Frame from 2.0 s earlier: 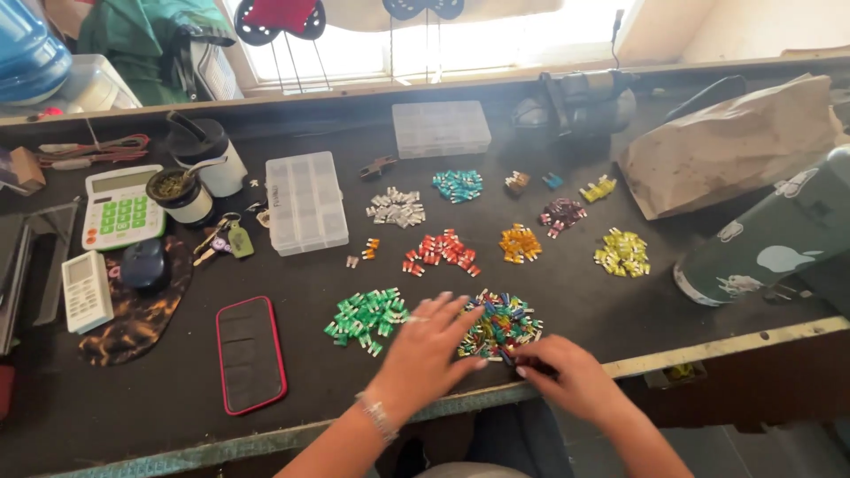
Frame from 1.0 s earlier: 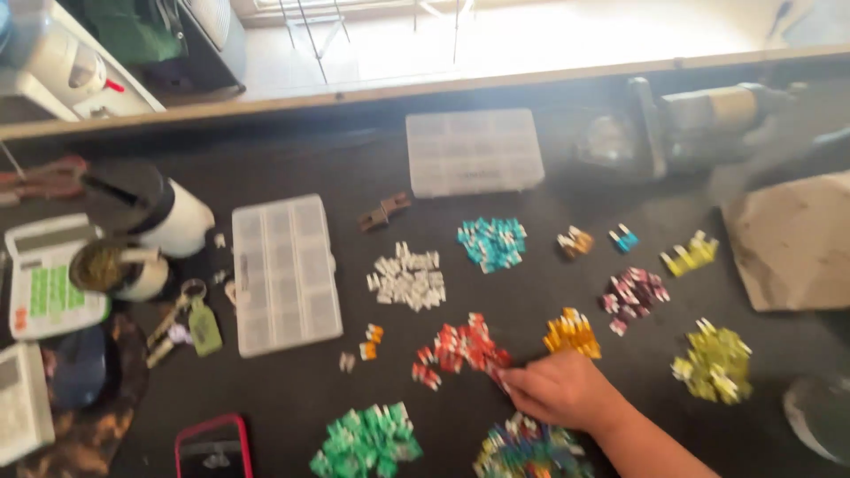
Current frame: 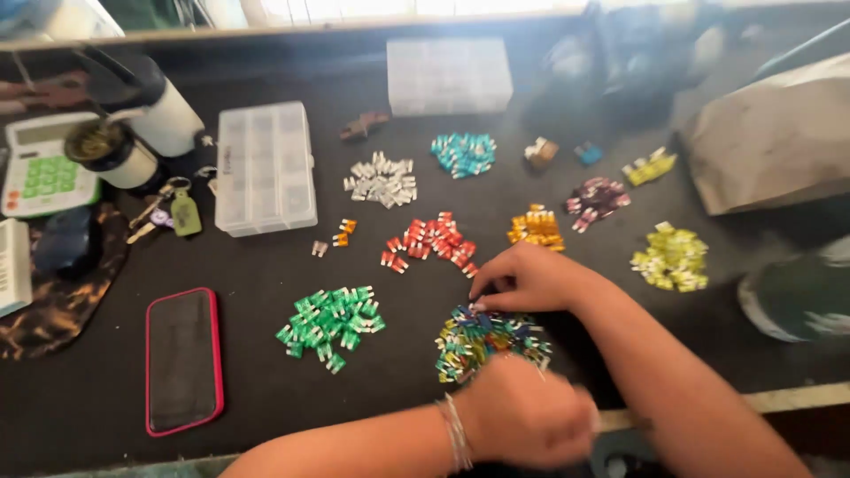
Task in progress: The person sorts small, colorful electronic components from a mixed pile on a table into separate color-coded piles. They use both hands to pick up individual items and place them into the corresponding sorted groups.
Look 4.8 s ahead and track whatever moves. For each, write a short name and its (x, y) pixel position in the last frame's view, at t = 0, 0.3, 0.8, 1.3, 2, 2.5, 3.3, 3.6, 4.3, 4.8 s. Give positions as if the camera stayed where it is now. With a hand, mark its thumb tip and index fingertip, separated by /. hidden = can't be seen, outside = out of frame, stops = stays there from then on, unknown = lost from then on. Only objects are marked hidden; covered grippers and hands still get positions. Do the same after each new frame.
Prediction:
white cylindrical fuse: hidden hidden hidden hidden (493, 279) (479, 232) stops
blue cylindrical fuse: hidden hidden hidden hidden hidden hidden hidden hidden (502, 316) (493, 276)
left hand: (589, 420)/(565, 414) (457, 268)/(455, 261) (462, 291)/(460, 286) (481, 277)/(476, 240) (470, 275)/(476, 263) (458, 267)/(461, 253) (475, 289)/(473, 282) (474, 293)/(467, 291) (478, 296)/(476, 291) (489, 325)/(487, 318)
right hand: (477, 303)/(467, 291) (481, 299)/(472, 290) (482, 310)/(479, 301) (489, 305)/(489, 296) (498, 278)/(499, 271) (490, 235)/(488, 228) (507, 304)/(493, 297) (497, 310)/(491, 304) (509, 323)/(503, 310) (499, 280)/(495, 269)

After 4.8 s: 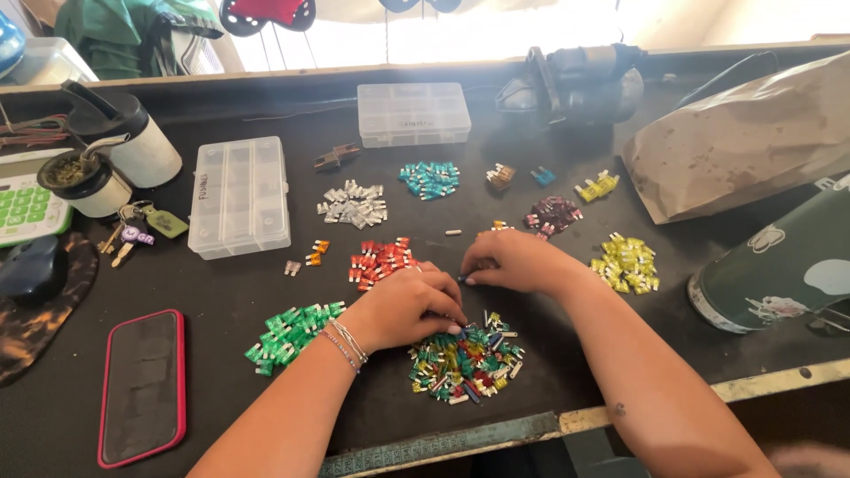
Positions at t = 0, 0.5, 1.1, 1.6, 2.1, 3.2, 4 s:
left hand: (460, 329)/(458, 322) (457, 305)/(453, 301) (451, 284)/(450, 282) (459, 324)/(451, 318) (451, 333)/(446, 324) (446, 298)/(441, 293) (442, 299)/(438, 294)
right hand: (471, 282)/(467, 271) (488, 323)/(479, 315) (484, 309)/(484, 304) (490, 322)/(486, 311) (469, 335)/(468, 325) (462, 297)/(456, 284) (457, 310)/(456, 298)

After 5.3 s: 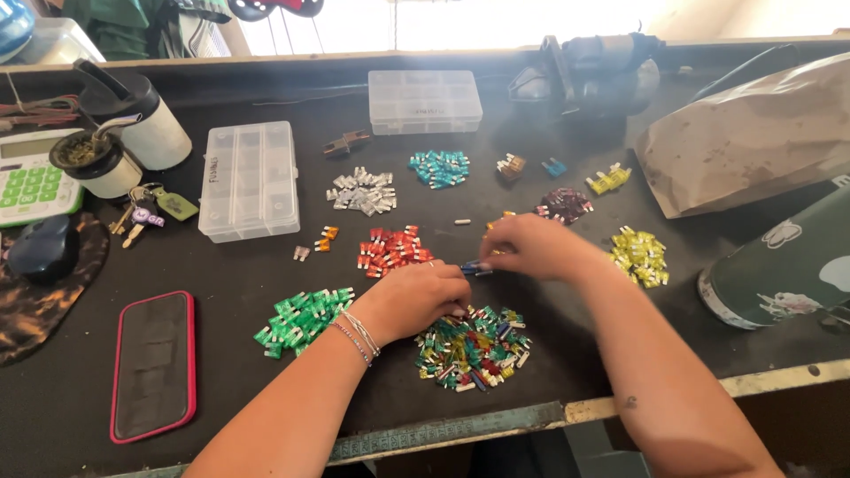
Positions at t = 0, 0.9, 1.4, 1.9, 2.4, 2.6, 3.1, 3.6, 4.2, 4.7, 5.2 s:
blue cylindrical fuse: hidden hidden hidden hidden hidden hidden hidden hidden (509, 331) (506, 330) (498, 268)
left hand: (462, 314)/(453, 305) (452, 303)/(444, 298) (446, 329)/(441, 315) (448, 321)/(448, 313) (447, 326)/(446, 317) (453, 320)/(449, 311) (488, 315)/(487, 304) (468, 283)/(482, 274) (461, 283)/(456, 283) (440, 258)/(443, 248) (438, 256)/(441, 245)
right hand: (489, 265)/(487, 258) (466, 321)/(467, 310) (460, 314)/(457, 303) (534, 294)/(533, 286) (538, 295)/(535, 285) (537, 293)/(534, 283) (497, 311)/(497, 299) (559, 281)/(560, 275) (524, 328)/(520, 315) (515, 328)/(511, 317) (504, 274)/(500, 263)

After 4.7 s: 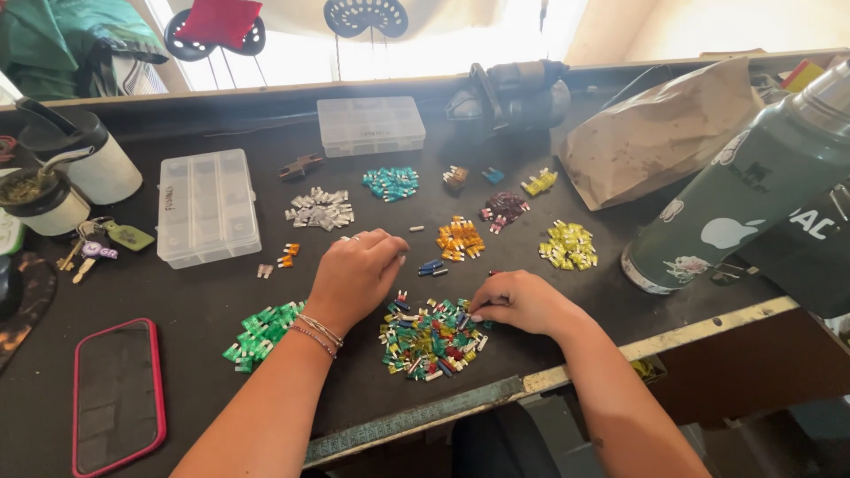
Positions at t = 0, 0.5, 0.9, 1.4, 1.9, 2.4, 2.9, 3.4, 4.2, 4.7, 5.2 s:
white cylindrical fuse: hidden hidden hidden hidden (415, 295) (416, 234) stops
blue cylindrical fuse: (465, 320) (451, 265) (424, 269) hidden hidden hidden hidden hidden hidden hidden hidden
left hand: (398, 261)/(400, 252) (396, 260)/(397, 250) (407, 276)/(407, 265) (412, 302)/(407, 295) (400, 306)/(397, 299) (402, 313)/(403, 309) (409, 304)/(405, 296) (402, 284)/(407, 270) (466, 332)/(456, 309) (447, 305)/(446, 304) (408, 269)/(417, 260)
right hand: (472, 317)/(468, 308) (458, 270)/(452, 260) (426, 268)/(421, 260) (427, 294)/(424, 286) (424, 296)/(421, 287) (425, 236)/(422, 231) (431, 243)/(432, 238) (420, 268)/(417, 259) (433, 257)/(432, 251) (430, 263)/(432, 258) (424, 270)/(420, 258)

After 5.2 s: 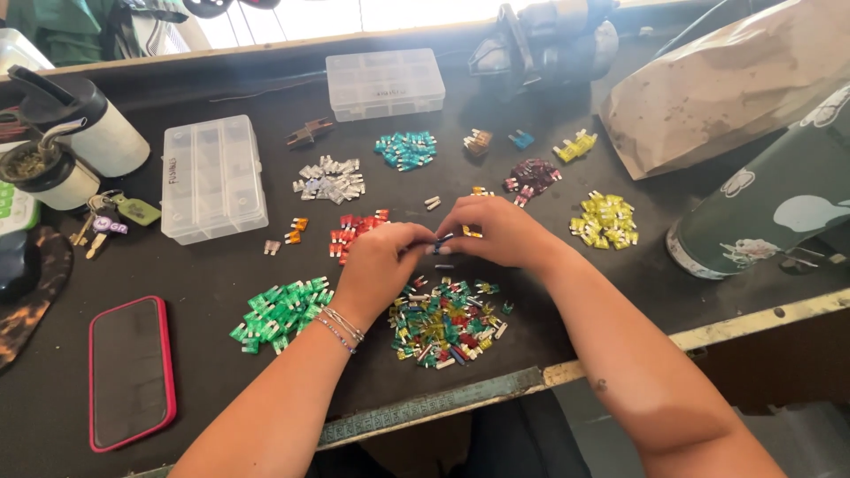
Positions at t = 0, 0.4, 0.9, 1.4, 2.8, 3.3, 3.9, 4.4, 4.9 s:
left hand: (426, 247)/(436, 238) (436, 253)/(441, 241) (440, 266)/(439, 231) (439, 260)/(438, 228) (421, 253)/(433, 225) (414, 248)/(426, 225) (427, 261)/(440, 229) (431, 261)/(441, 232) (424, 254)/(431, 222)
right hand: (444, 248)/(439, 235) (445, 255)/(445, 241) (456, 257)/(450, 237) (462, 268)/(450, 233) (469, 283)/(468, 264) (476, 305)/(473, 292) (471, 299)/(467, 284) (481, 294)/(470, 278) (474, 288)/(465, 273)

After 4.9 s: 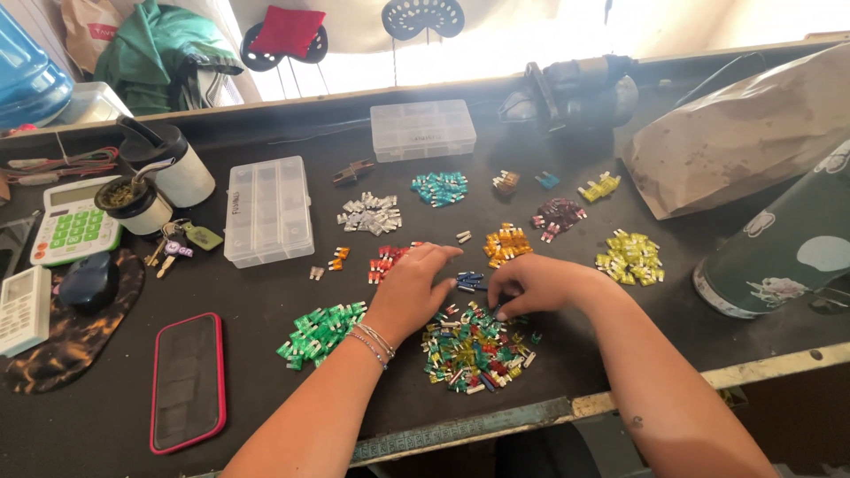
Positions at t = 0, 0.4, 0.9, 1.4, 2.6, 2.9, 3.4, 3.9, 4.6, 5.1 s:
blue cylindrical fuse: hidden hidden hidden hidden hidden hidden (478, 313) (459, 289) (476, 271) hidden
left hand: (454, 284)/(461, 254) (470, 296)/(483, 266) (464, 292)/(474, 256) (464, 290)/(477, 254) (464, 307)/(473, 287) (457, 318)/(470, 296) (442, 335)/(448, 323) (453, 293)/(456, 287) (446, 326)/(444, 320) (442, 329)/(442, 323)
right hand: (501, 318)/(492, 305) (500, 314)/(494, 305) (480, 269)/(476, 261) (489, 287)/(482, 269) (489, 322)/(477, 306) (485, 324)/(473, 305) (489, 320)/(475, 304) (467, 293)/(460, 284) (482, 265)/(477, 257) (460, 311)/(453, 307)

